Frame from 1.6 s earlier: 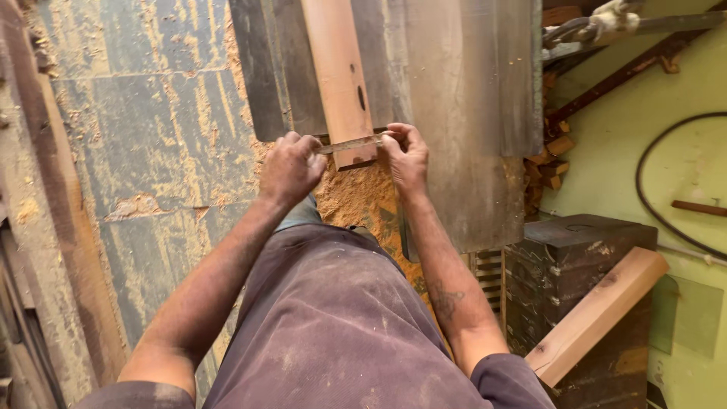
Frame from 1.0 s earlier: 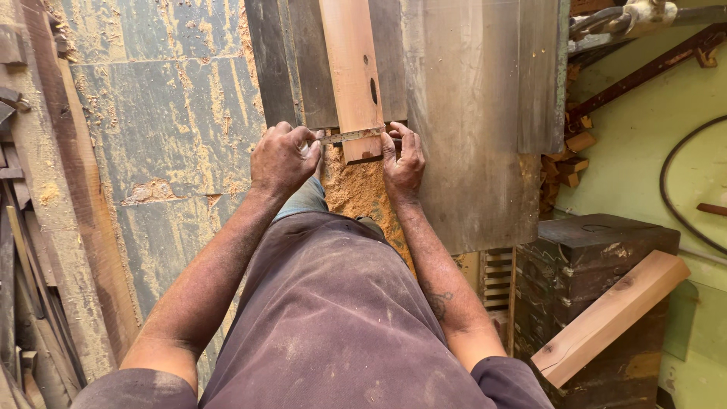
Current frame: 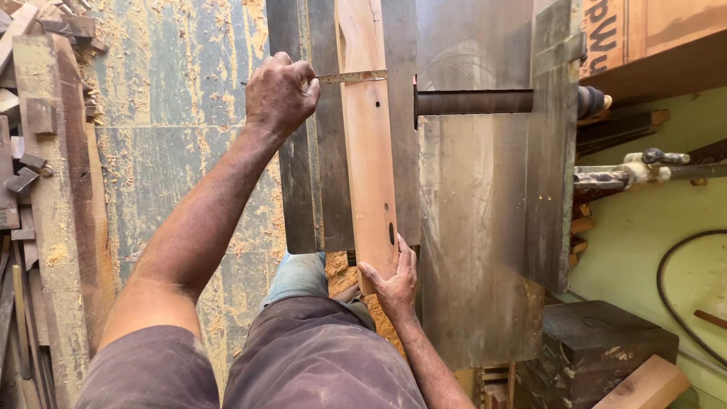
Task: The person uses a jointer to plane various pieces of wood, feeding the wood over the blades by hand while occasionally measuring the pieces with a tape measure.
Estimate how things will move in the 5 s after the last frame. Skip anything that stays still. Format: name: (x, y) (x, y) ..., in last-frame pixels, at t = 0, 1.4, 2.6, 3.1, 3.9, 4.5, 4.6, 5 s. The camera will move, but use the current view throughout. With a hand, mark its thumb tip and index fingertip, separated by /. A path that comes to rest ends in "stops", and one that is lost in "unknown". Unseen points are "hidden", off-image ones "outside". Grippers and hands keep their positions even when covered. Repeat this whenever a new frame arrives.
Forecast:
light wooden plank with dark knots: (367, 131) (517, 166) (514, 81) (516, 54) (523, 28) outside outside outside
white tape measure: (295, 86) (306, 144) (306, 144) (306, 144) (304, 148) (307, 152) (308, 151) (306, 144)
left hand: (313, 82)/(306, 84) (533, 208)/(530, 159) (528, 106)/(531, 49) (508, 83)/(515, 41) (313, 158)/(297, 133) (322, 169)/(304, 137) (323, 170)/(306, 137) (297, 143)/(286, 109)
right hand: (359, 266)/(399, 235) (486, 273)/(526, 243) (483, 167)/(504, 151) (486, 132)/(507, 117) (522, 81)/(527, 67) (530, 41)/(536, 30) (527, 24)/(542, 11) (415, 17)/outside

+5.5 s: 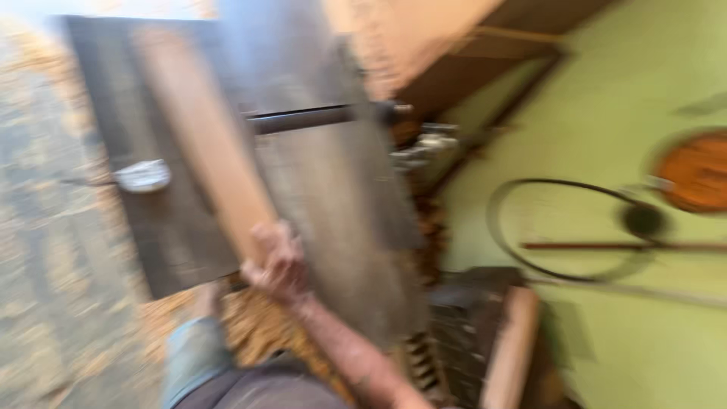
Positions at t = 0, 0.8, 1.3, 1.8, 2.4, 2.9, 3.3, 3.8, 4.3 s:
light wooden plank with dark knots: (210, 148) (336, 298) (357, 295) (367, 284) (373, 229) (377, 220) (370, 198) (355, 159) (328, 78)
left hand: (221, 232)/(206, 220) (231, 294)/(213, 286) (232, 291)/(216, 283) (275, 305)/(299, 276) (355, 231)/(353, 232) (380, 198)/(369, 172) (376, 180)/(366, 152) (360, 133)/(349, 108) (337, 57)/(324, 31)
right hand: (248, 263)/(259, 227) (389, 358)/(404, 319) (382, 369)/(399, 336) (379, 376)/(401, 347) (392, 310)/(413, 283) (386, 305)/(408, 280) (382, 284)/(405, 261) (368, 241)/(371, 218) (344, 166)/(346, 140)

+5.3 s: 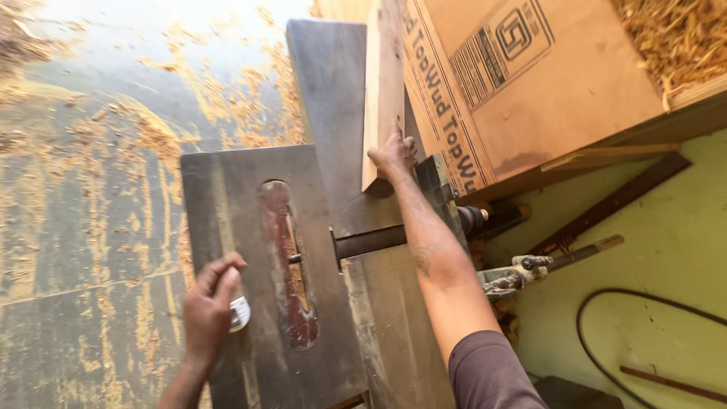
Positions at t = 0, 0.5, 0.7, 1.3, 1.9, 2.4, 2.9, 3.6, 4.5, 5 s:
light wooden plank with dark knots: (385, 91) (464, 368) outside outside (451, 361) (444, 332) (434, 292) (416, 222) (401, 150) (345, 85)
left hand: (237, 273)/(242, 260) (453, 368)/(460, 346) outside/(506, 400) outside (460, 324)/(445, 289) (450, 286)/(435, 257) (439, 253)/(424, 226) (423, 186)/(408, 160) (414, 122)/(406, 97) (259, 333)/(253, 297)
right hand: (374, 153)/(399, 119) outside/(480, 401) outside outside outside outside (446, 396)/(449, 372) (426, 322)/(431, 296) (413, 204)/(414, 186) (319, 148)/(341, 114)

